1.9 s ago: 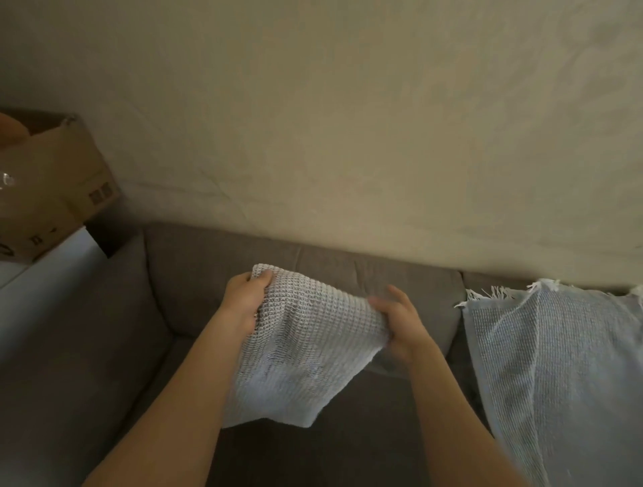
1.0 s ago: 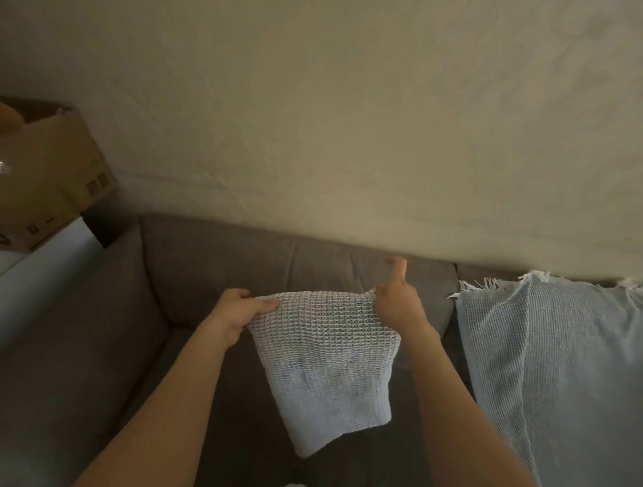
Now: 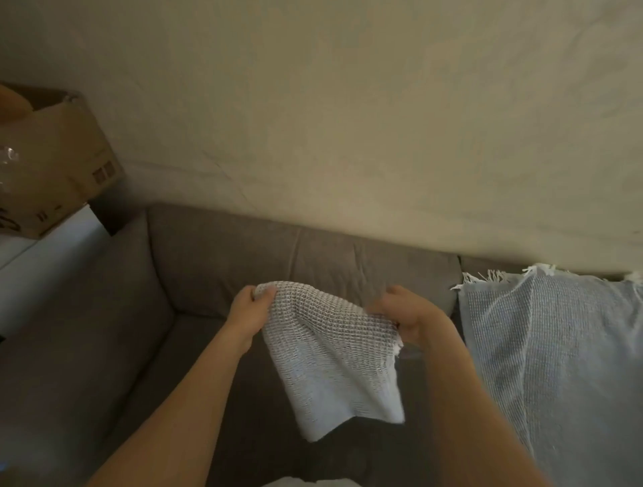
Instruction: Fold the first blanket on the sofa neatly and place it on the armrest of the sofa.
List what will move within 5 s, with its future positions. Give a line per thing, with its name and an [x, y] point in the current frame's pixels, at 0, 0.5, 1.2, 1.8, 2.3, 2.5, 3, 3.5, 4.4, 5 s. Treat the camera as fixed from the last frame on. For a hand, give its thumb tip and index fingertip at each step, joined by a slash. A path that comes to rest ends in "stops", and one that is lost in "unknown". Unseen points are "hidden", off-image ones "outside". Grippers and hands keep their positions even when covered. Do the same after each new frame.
grey-white knit blanket with dark fringe trim: [335, 356] [299, 351] [319, 315] [334, 313] [334, 295] [295, 313] [297, 323] [340, 309] [310, 314] [325, 303]
left hand: [273, 285]/[271, 293] [250, 267]/[269, 258] [307, 262]/[296, 252] [311, 296]/[307, 264] [298, 277]/[288, 267] [304, 284]/[310, 271] [289, 295]/[293, 263] [269, 292]/[267, 287] [262, 305]/[267, 286] [295, 291]/[329, 250]
right hand: [358, 309]/[374, 296] [343, 330]/[352, 281] [375, 290]/[376, 266] [325, 247]/[329, 239] [388, 252]/[394, 222] [323, 290]/[319, 226] [336, 289]/[326, 287] [352, 272]/[347, 265] [324, 294]/[331, 276] [343, 259]/[352, 251]

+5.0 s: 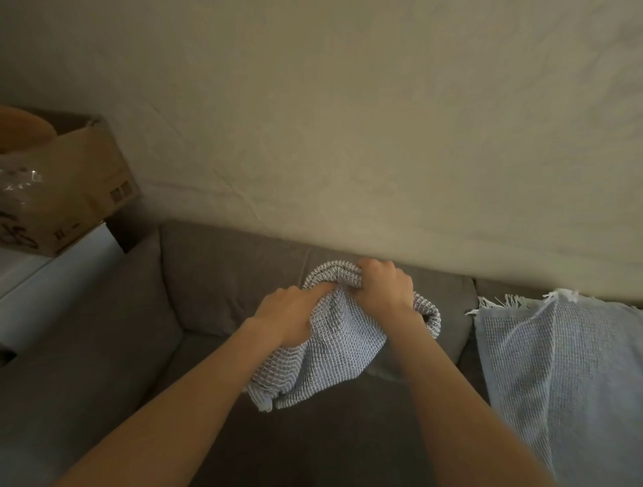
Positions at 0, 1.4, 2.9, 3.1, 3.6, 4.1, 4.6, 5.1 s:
grey-white knit blanket with dark fringe trim: [334, 333] [314, 349] [325, 330] [319, 328] [325, 315] [286, 324] [183, 313] [104, 325]
left hand: [303, 319]/[339, 278] [315, 304]/[312, 302] [322, 283]/[313, 271] [324, 276]/[301, 268] [334, 328]/[318, 315] [288, 329]/[271, 322] [168, 295]/[158, 290] [78, 309]/[66, 284]
right hand: [352, 286]/[362, 278] [290, 336]/[324, 305] [381, 290]/[354, 299] [372, 288]/[348, 303] [355, 310]/[358, 289] [298, 321]/[336, 287] [171, 300]/[177, 254] [92, 308]/[119, 295]

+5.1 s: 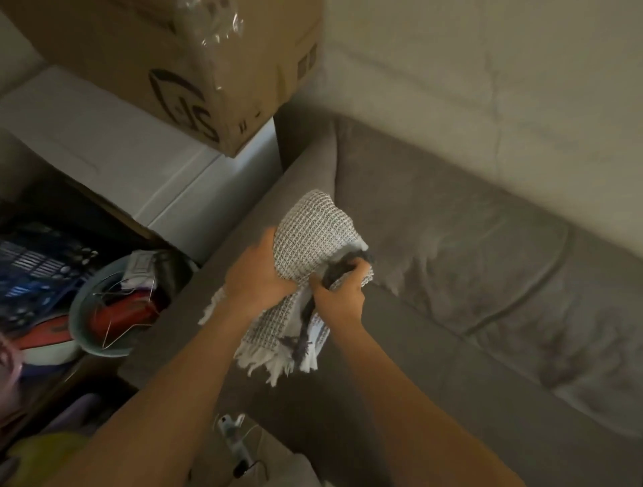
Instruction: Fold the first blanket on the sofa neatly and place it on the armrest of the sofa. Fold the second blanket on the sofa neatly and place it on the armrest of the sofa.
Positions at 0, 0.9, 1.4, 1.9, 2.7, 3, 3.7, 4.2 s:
grey-white knit blanket with dark fringe trim: [299, 276] [254, 247] [254, 246] [265, 235] [265, 235] [265, 235] hidden hidden
left hand: [308, 284]/[282, 230] [274, 278]/[244, 219] [272, 267]/[244, 214] [302, 260]/[307, 263] outside outside outside outside
right hand: [316, 277]/[345, 263] [259, 249]/[258, 203] [270, 254]/[264, 207] [334, 268]/[330, 255] outside outside outside outside

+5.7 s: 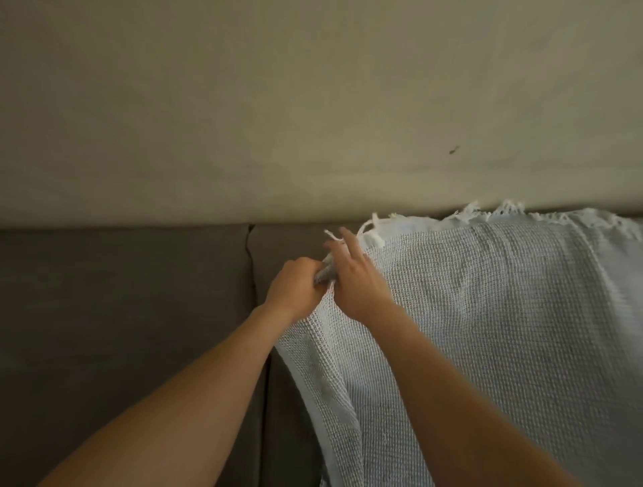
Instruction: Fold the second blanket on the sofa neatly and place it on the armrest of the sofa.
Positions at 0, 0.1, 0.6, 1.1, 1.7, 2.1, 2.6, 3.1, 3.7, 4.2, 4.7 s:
light blue fringed blanket: [472, 346] [481, 362] outside outside outside outside outside outside outside outside outside
left hand: [329, 278]/[325, 294] [325, 282]/[318, 296] [226, 319]/[255, 315] outside unknown
right hand: [345, 282]/[327, 248] [345, 281]/[330, 261] [394, 350]/[383, 328] [183, 409]/[177, 423] unknown

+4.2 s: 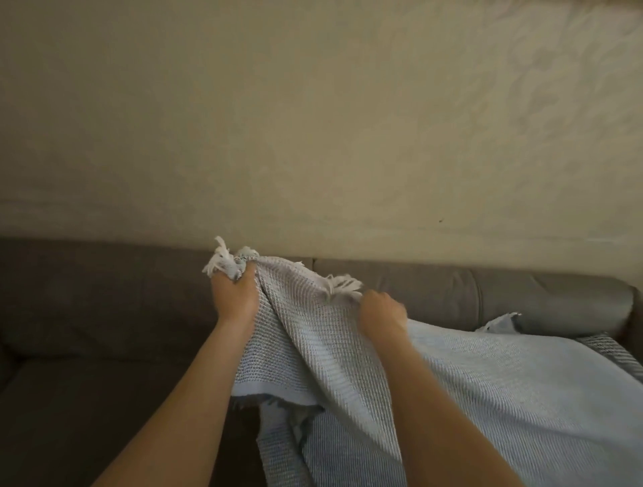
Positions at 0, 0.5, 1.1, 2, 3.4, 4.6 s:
light blue fringed blanket: [412, 397] [272, 350] [277, 386] [304, 431] [291, 416] [299, 404]
left hand: [253, 261]/[240, 251] [246, 226]/[244, 218] [258, 279]/[242, 275] [283, 326]/[285, 324] [272, 282]/[273, 273] [296, 312]/[305, 310]
right hand: [370, 311]/[368, 309] [252, 204]/[246, 209] [315, 283]/[308, 278] [302, 346]/[299, 322] [292, 360]/[320, 361] [297, 310]/[312, 312]

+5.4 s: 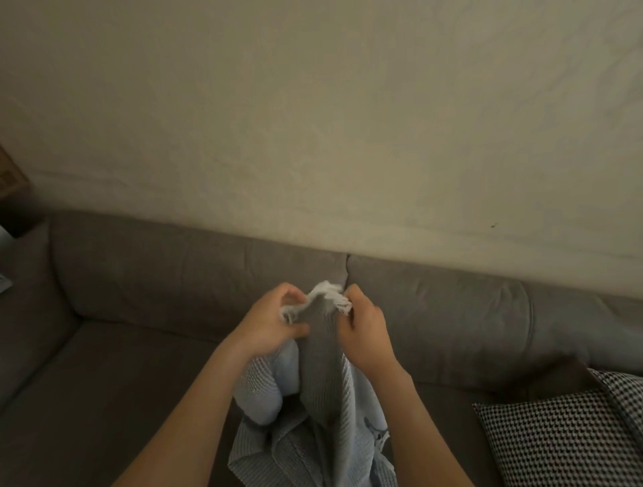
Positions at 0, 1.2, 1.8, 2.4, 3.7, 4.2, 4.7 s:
light blue fringed blanket: [313, 407] [309, 407] [313, 414] [307, 429] [309, 404] [317, 430] [315, 413]
left hand: [306, 327]/[304, 304] [244, 286]/[255, 279] [285, 310]/[283, 311] [310, 365]/[319, 339] [283, 311]/[282, 325] [330, 351]/[345, 335] [277, 308]/[283, 293]
right hand: [347, 309]/[348, 313] [344, 352]/[353, 359] [351, 342]/[349, 349] [318, 351]/[307, 333] [345, 316]/[346, 306] [327, 332]/[328, 288] [332, 358]/[335, 359]

